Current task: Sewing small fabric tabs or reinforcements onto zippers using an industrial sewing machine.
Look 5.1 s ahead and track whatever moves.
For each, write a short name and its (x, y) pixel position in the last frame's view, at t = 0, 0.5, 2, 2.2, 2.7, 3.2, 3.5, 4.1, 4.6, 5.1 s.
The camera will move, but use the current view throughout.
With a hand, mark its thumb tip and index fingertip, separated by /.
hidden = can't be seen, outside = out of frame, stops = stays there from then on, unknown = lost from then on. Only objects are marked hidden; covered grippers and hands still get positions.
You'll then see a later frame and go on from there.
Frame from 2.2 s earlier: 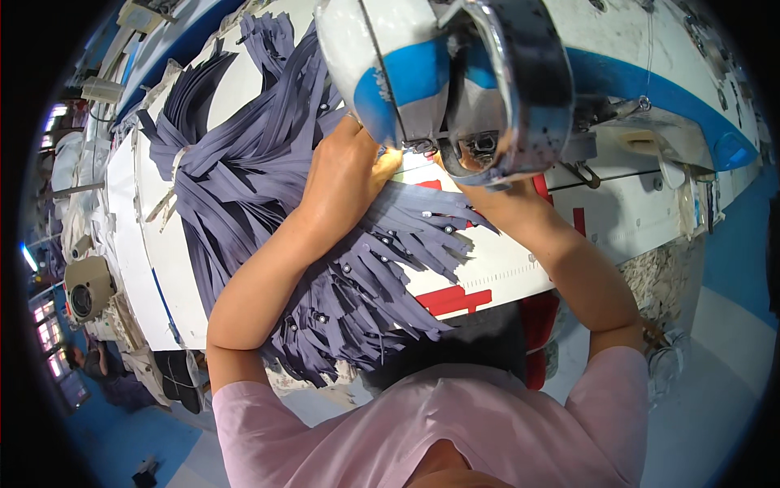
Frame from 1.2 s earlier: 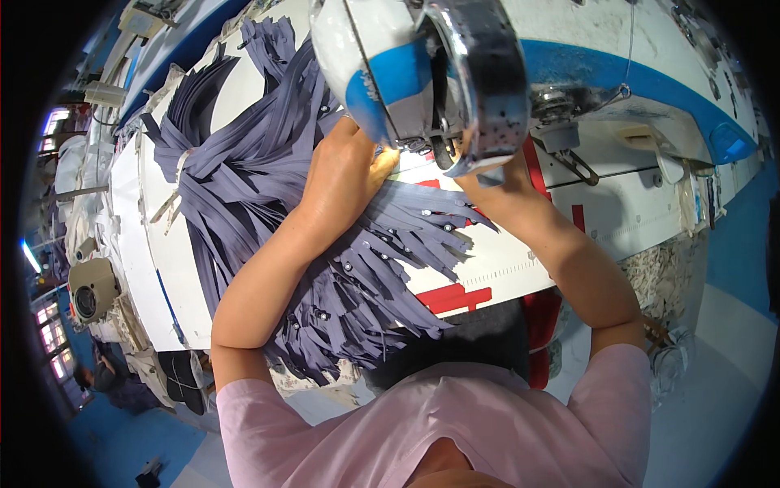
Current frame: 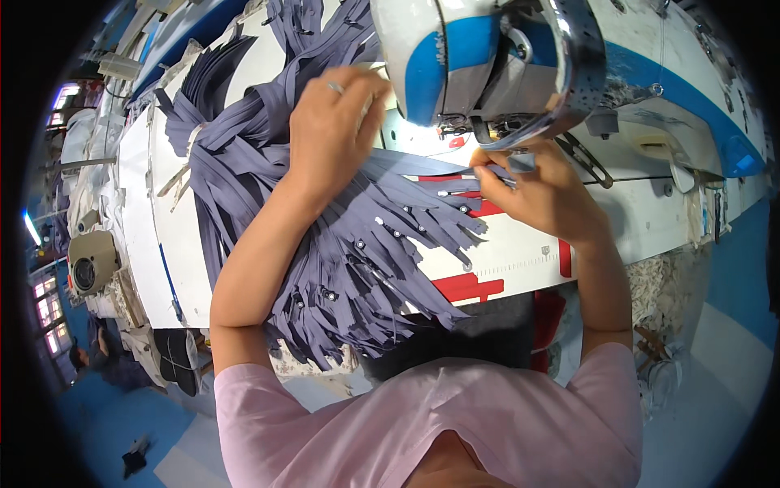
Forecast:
gray-purple zipper: (420, 165) (433, 150) (428, 160) (426, 159) (430, 155) (434, 153) (434, 148) (403, 135) (395, 138) (393, 137)
left hand: (376, 95)/(372, 87) (392, 172)/(415, 156) (407, 158)/(400, 144) (410, 147)/(408, 135) (417, 157)/(412, 145) (420, 163)/(416, 149) (420, 159)/(416, 145) (416, 140)/(401, 128) (409, 136)/(409, 114) (411, 140)/(406, 117)
right hand: (483, 183)/(482, 156) (464, 174)/(470, 167) (456, 178)/(472, 169) (452, 181)/(457, 145) (453, 166)/(466, 156) (466, 162)/(472, 158) (463, 158)/(469, 157) (480, 154)/(465, 129) (466, 156)/(470, 142) (476, 155)/(475, 146)

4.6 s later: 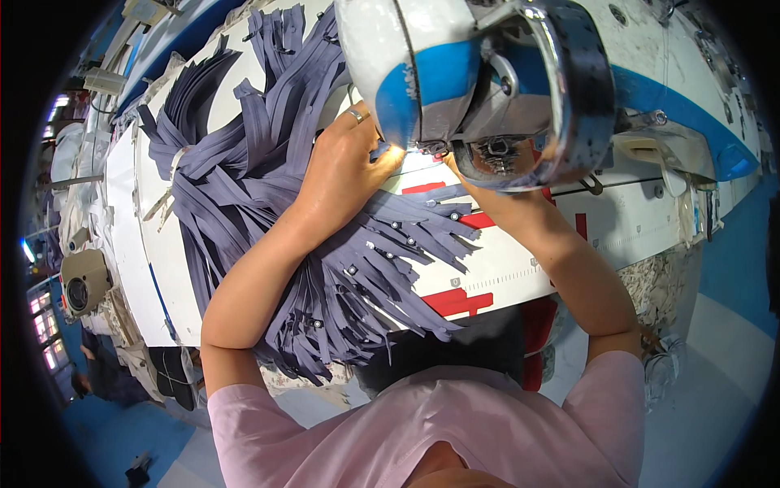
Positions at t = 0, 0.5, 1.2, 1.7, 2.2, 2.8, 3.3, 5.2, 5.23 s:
gray-purple zipper: (380, 150) (379, 149) (381, 149) (382, 150) (379, 148) (282, 102) hidden hidden hidden
gray-purple zipper: hidden hidden hidden hidden hidden (410, 178) (422, 177) stops
right hand: (453, 167)/(456, 153) (463, 166)/(462, 156) (462, 158)/(452, 144) (459, 169)/(461, 153) (444, 330)/(438, 322) outside outside/(498, 481) (446, 187)/(445, 164) (448, 186)/(447, 163)

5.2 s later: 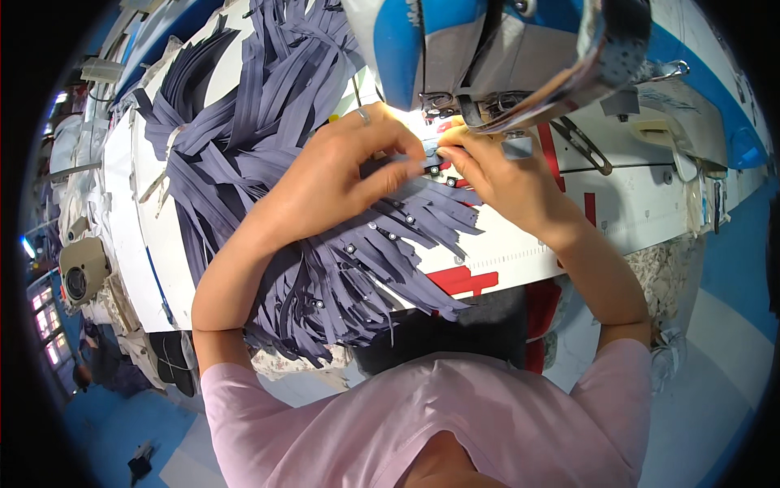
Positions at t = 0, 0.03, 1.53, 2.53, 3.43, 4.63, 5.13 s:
gray-purple zipper: (425, 149) (424, 149) (404, 135) (424, 139) (392, 123) (383, 123) (383, 122)
left hand: (409, 169)/(401, 155) (409, 181)/(404, 163) (388, 133)/(382, 126) (409, 143)/(403, 129) (397, 127)/(386, 112) (393, 128)/(387, 107) (391, 127)/(385, 104)
right hand: (446, 161)/(446, 137) (448, 160)/(448, 136) (436, 164)/(449, 146) (456, 148)/(455, 136) (459, 134)/(454, 122) (462, 139)/(449, 120) (453, 131)/(443, 113)

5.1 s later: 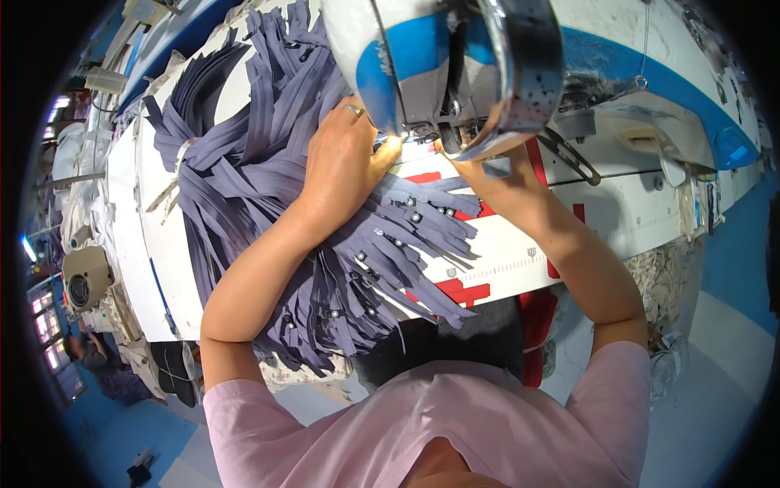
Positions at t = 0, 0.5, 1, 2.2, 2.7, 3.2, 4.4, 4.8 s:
gray-purple zipper: (380, 140) (378, 140) (288, 58) hidden hidden hidden hidden hidden
gray-purple zipper: hidden hidden (401, 184) (425, 183) (425, 187) (401, 158) (385, 138) (383, 140)
left hand: (389, 145)/(382, 124) (389, 149)/(378, 131) (327, 111)/(337, 92) (414, 183)/(411, 170) (417, 192)/(400, 174) (384, 156)/(372, 145) (399, 145)/(388, 134) (394, 146)/(392, 124)
right hand: (448, 148)/(437, 131) (455, 150)/(446, 134) (440, 204)/(446, 177) (442, 200)/(445, 174) (458, 167)/(445, 147) (449, 165)/(449, 145) (456, 158)/(444, 139) (457, 155)/(446, 133)

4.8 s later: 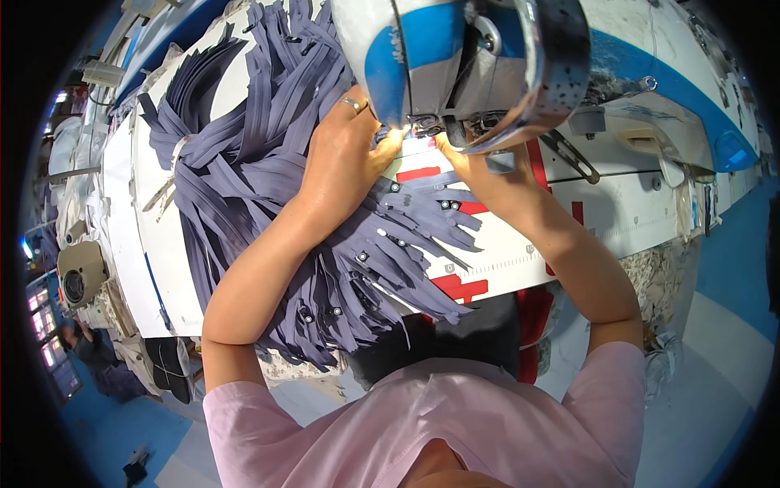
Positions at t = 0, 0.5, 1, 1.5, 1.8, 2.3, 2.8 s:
gray-purple zipper: (381, 134) (380, 133) (379, 133) (383, 135) (380, 130) (274, 87) hidden
left hand: (393, 140)/(391, 118) (389, 139)/(387, 118) (389, 137)/(389, 115) (389, 142)/(385, 125) (387, 135)/(372, 114) (244, 69)/(231, 59) (363, 175)/(366, 157)
right hand: (455, 151)/(445, 128) (467, 149)/(457, 125) (461, 142)/(448, 116) (458, 140)/(442, 115) (449, 142)/(445, 119) (397, 212)/(397, 191) (409, 170)/(416, 163)

